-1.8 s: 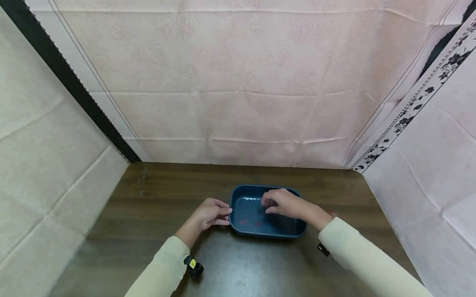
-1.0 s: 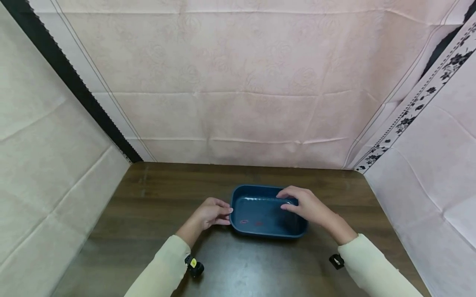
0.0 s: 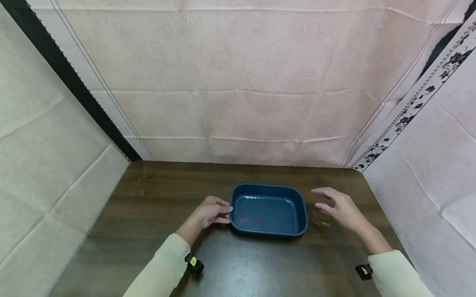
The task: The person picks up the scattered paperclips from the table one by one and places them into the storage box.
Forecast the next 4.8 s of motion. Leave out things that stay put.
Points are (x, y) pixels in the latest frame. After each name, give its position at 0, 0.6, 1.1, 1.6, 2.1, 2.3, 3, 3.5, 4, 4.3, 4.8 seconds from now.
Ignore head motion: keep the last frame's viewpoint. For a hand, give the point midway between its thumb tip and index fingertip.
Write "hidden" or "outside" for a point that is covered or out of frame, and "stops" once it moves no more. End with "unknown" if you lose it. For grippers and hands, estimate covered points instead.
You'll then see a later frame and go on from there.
right hand: (312, 198) (323, 201) (326, 203) stops

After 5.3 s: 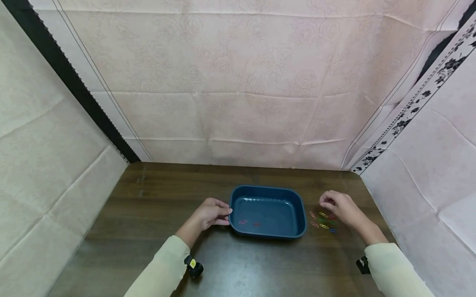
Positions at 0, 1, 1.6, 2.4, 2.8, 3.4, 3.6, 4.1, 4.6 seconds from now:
red paperclip: (320, 205) (305, 203) (294, 205) (280, 210) (276, 213) (271, 219) (271, 220) (269, 223) (268, 225)
right hand: (319, 204) (304, 202) (293, 204) (279, 211) (275, 213) (271, 219) (270, 219) (267, 223) (266, 225)

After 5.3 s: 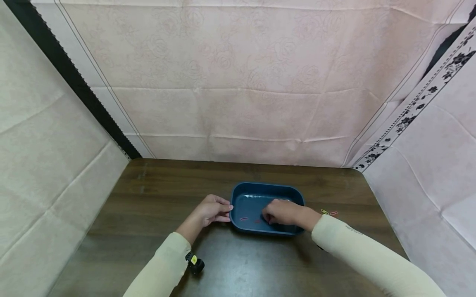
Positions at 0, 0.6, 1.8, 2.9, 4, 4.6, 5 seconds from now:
right hand: (266, 223) (267, 219) (288, 205) (317, 202) (323, 210) stops

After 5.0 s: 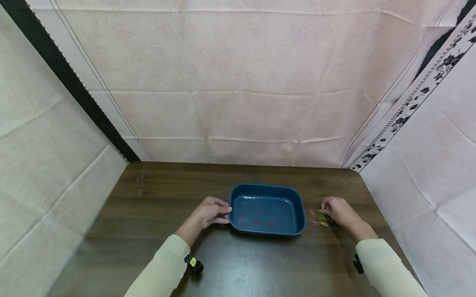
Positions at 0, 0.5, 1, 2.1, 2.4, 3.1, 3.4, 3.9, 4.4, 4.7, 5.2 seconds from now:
yellow paperclip: (321, 211) (320, 210) (317, 207) (308, 193) (299, 192) (277, 194) (268, 195) (257, 200) (251, 204) (247, 206) (243, 208)
right hand: (321, 211) (321, 212) (318, 208) (307, 194) (300, 193) (276, 195) (268, 196) (256, 200) (250, 204) (247, 205) (242, 208)

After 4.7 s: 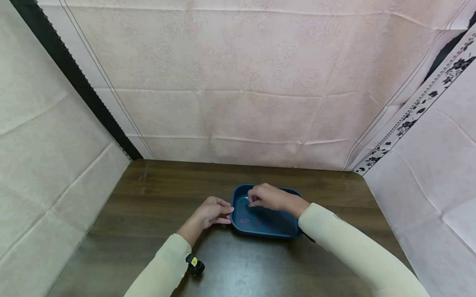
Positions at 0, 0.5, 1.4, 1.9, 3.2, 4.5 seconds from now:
yellow paperclip: (250, 206) (245, 209) (242, 213) stops
right hand: (249, 206) (244, 209) (240, 214) (239, 213) (244, 207) (264, 202)

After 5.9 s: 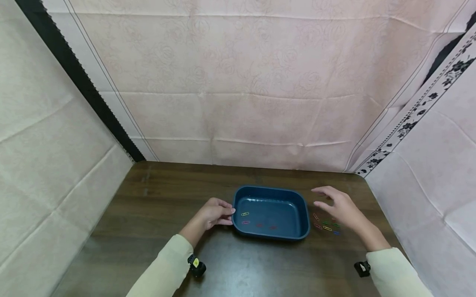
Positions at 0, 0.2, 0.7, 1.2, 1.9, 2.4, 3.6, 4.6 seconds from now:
right hand: (312, 197) (317, 198) (327, 204) (334, 210) (335, 215) stops

